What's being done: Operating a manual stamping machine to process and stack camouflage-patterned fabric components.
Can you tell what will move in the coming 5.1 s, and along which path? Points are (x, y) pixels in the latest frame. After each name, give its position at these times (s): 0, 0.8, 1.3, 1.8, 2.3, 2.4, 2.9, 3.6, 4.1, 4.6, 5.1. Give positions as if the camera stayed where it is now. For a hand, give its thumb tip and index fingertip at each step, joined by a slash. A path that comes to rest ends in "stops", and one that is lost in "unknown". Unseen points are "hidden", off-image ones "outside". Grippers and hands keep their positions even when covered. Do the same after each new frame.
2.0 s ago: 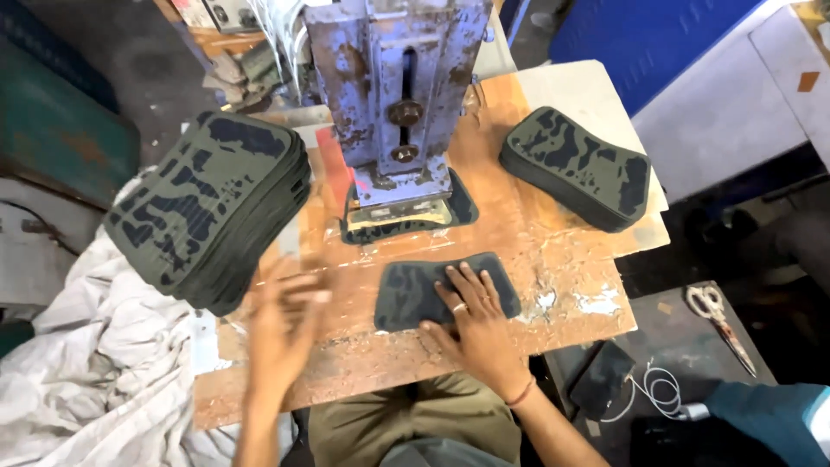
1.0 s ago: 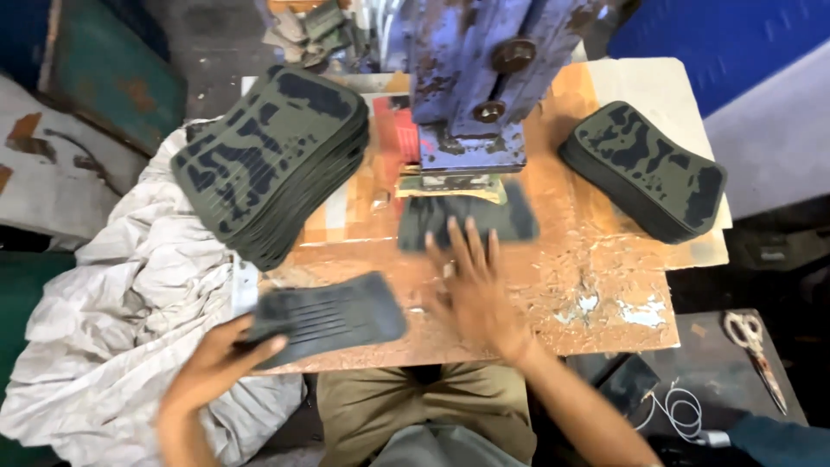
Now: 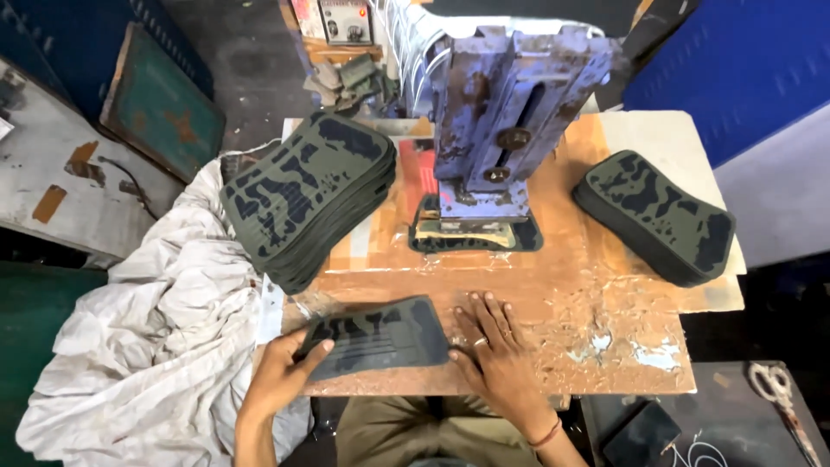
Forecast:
camouflage fabric piece: (373, 339) (304, 183) (304, 183) (304, 183) (304, 183) (304, 183) (304, 183) hidden hidden hidden hidden
camouflage fabric piece: (475, 239) (475, 239) (479, 235) (440, 270) (352, 331) (367, 326) (366, 320) (291, 163) (316, 163) (303, 182) (303, 182)
camouflage fabric piece: (658, 208) (517, 295) (568, 306) (492, 321) (475, 257) (477, 236) (470, 237) stops
camouflage fabric piece: hidden hidden hidden (599, 313) (599, 313) (599, 313) (599, 313) (599, 313) (599, 313) (566, 320) (496, 310)
left hand: (331, 345)/(327, 351) (357, 293)/(343, 266) (425, 245)/(412, 215) (390, 300)/(395, 274) (309, 352)/(310, 349) (328, 340)/(332, 335) (328, 337)/(327, 334) (254, 186)/(211, 136) (326, 221)/(292, 129) (374, 292)/(359, 265) (379, 282)/(361, 254)
right hand: (453, 353)/(460, 309) (522, 328)/(526, 303) (566, 342)/(574, 319) (512, 358)/(511, 336) (427, 319)/(444, 267) (431, 286)/(439, 236) (423, 293)/(434, 248) (460, 351)/(464, 323) (464, 346)/(468, 318) (546, 328)/(562, 313) (472, 325)/(479, 308)

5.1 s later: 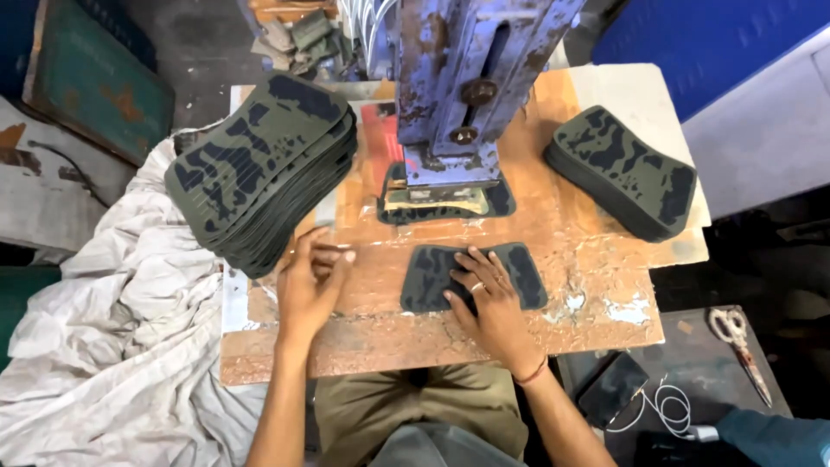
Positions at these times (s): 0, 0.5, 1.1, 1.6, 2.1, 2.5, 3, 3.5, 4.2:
camouflage fabric piece: (446, 209) (449, 202) (340, 302) (339, 306) (245, 169) (256, 155) stops
camouflage fabric piece: (472, 276) (467, 277) (445, 203) (443, 208) (443, 208) (443, 208) (451, 204) (319, 314) (326, 318)
camouflage fabric piece: (624, 165) (624, 165) (624, 165) (624, 165) (624, 165) (520, 265) (462, 276) (462, 270) (445, 208)
left hand: (349, 256)/(328, 228) (395, 228)/(389, 207) (304, 313)/(309, 309) (300, 323)/(301, 315) (194, 211)/(197, 201) (214, 234)/(176, 220) (395, 215)/(380, 182) (268, 351)/(264, 321) (290, 337)/(287, 339)
right hand: (449, 293)/(455, 275) (430, 325)/(436, 285) (389, 262)/(401, 209) (426, 326)/(429, 279) (577, 219)/(623, 179) (525, 296)/(533, 274) (456, 300)/(466, 279) (419, 358)/(427, 296) (413, 309)/(420, 261)

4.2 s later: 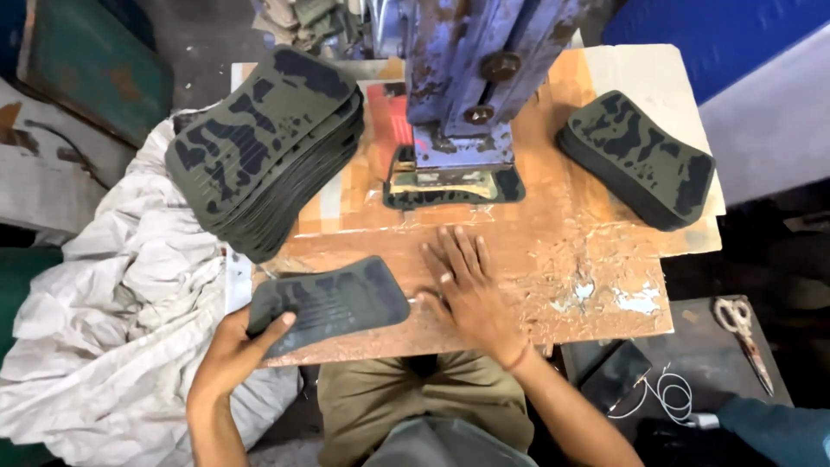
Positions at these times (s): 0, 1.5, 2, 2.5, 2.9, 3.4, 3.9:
camouflage fabric piece: (329, 305) (251, 125) (251, 125) (251, 125) (251, 125) hidden hidden
camouflage fabric piece: (454, 192) (454, 192) (448, 199) (341, 287) (345, 284) (242, 93) (245, 129)
camouflage fabric piece: (641, 152) (483, 257) (476, 270) (451, 188) stops
camouflage fabric piece: hidden (642, 151) (642, 151) (642, 151) (642, 151) (642, 151) (618, 160)
left hand: (292, 323)/(289, 325) (372, 233)/(346, 197) (401, 234)/(394, 200) (303, 306)/(306, 302) (306, 304)/(307, 307) (197, 122)/(175, 102) (354, 275)/(341, 247)
right hand: (419, 297)/(427, 248) (461, 285)/(471, 261) (426, 345)/(439, 290) (390, 250)/(403, 193) (428, 301)/(434, 251) (445, 312)/(450, 269) (594, 209)/(596, 182)

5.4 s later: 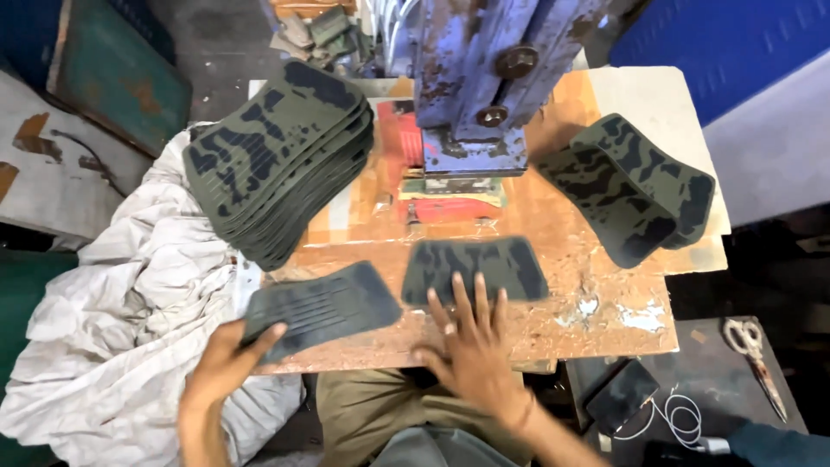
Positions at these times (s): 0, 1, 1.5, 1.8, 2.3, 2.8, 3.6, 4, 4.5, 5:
camouflage fabric piece: (322, 311) (261, 119) (277, 135) (277, 135) (277, 135) (277, 135) (277, 135) hidden hidden hidden
camouflage fabric piece: (473, 270) (463, 199) (463, 199) (463, 199) (463, 199) (444, 236) (342, 299) (232, 105) (273, 124) (273, 124)
camouflage fabric piece: (604, 202) (604, 202) (595, 183) (603, 245) (502, 278) (499, 281) (467, 205) stops
left hand: (279, 331)/(282, 336) (225, 140)/(183, 92) (432, 360)/(436, 286) (484, 390)/(494, 324) (384, 243)/(364, 211) (393, 262)/(390, 230) (306, 314)/(306, 309) (202, 158)/(177, 146) unknown
right hand: (420, 347)/(436, 287) (442, 324)/(443, 279) (592, 204)/(619, 162) (642, 246)/(624, 227) (458, 319)/(465, 293) (440, 350)/(455, 296) (422, 283)/(431, 234) (449, 334)/(456, 290) (620, 196)/(669, 151) (643, 202)/(648, 184)

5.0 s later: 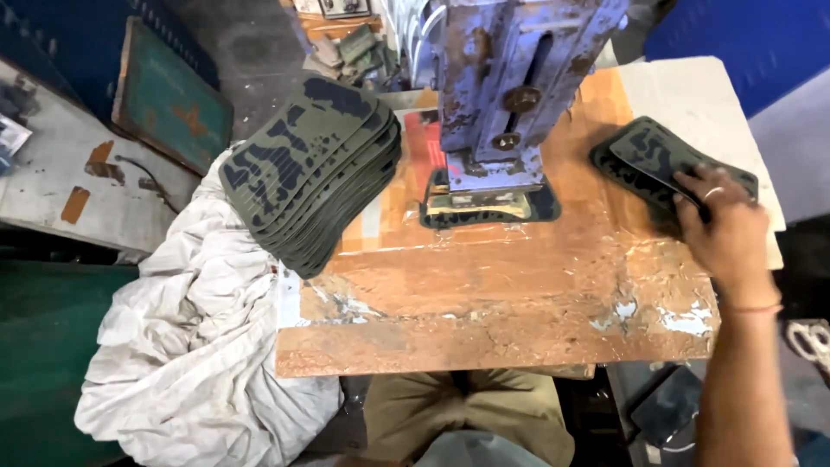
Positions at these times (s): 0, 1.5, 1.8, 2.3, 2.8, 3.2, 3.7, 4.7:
camouflage fabric piece: (489, 211) (372, 300) (371, 304) (366, 302) (264, 145) stops
camouflage fabric piece: (674, 166) (480, 206) (479, 208) (479, 208) (479, 208) (479, 208) (483, 207) (364, 304)
camouflage fabric piece: hidden (664, 176) (664, 176) (664, 176) (622, 209) (508, 272) (507, 280) (474, 208)
left hand: (578, 443)/(554, 406) (332, 315)/(335, 314) (332, 321)/(331, 318) (317, 313)/(314, 305) (215, 197)/(145, 164) (405, 248)/(379, 210) (438, 228)/(434, 210) (326, 320)/(326, 317)
right hand: (668, 201)/(673, 181) (420, 268)/(433, 217) (453, 307)/(458, 259) (477, 327)/(478, 285) (630, 237)/(629, 210) (493, 298)/(506, 268) (479, 316)/(490, 280) (439, 299)/(445, 250)

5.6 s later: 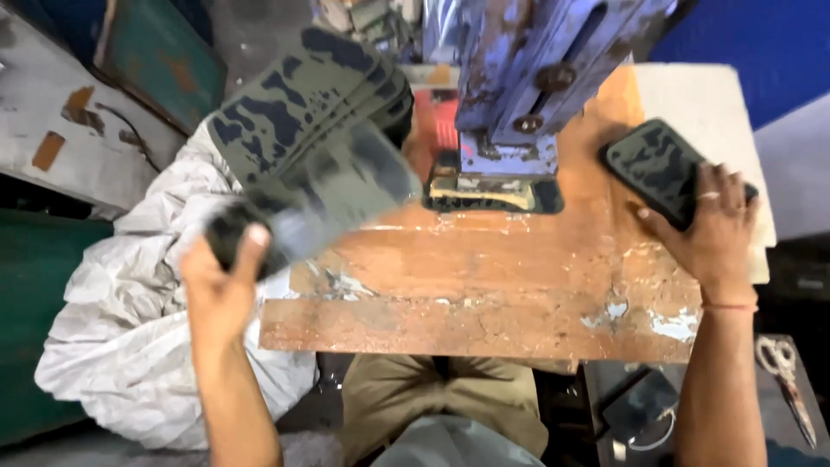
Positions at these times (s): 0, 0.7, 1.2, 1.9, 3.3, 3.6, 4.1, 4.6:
camouflage fabric piece: (315, 197) (296, 123) (296, 123) (296, 123) hidden hidden hidden hidden
camouflage fabric piece: (493, 198) (493, 198) (500, 206) (363, 301) (335, 119) (323, 132) stops
camouflage fabric piece: (672, 173) (548, 274) (626, 284) (496, 210) (500, 204) stops
camouflage fabric piece: hidden hidden hidden (628, 295) (628, 295) (628, 295) (632, 279) (543, 287)
left hand: (260, 228)/(257, 230) (419, 240)/(395, 196) (447, 230)/(445, 213) (324, 309)/(325, 308) (344, 177)/(308, 71) (390, 234)/(362, 189) (391, 272)/(383, 259) (392, 282)/(383, 267)
right hand: (644, 212)/(701, 168) (544, 308)/(570, 272) (632, 300)/(648, 295) (439, 274)/(455, 220) (475, 314)/(479, 286) (477, 327)/(479, 303) (561, 291)/(583, 267) (491, 303)/(506, 289)

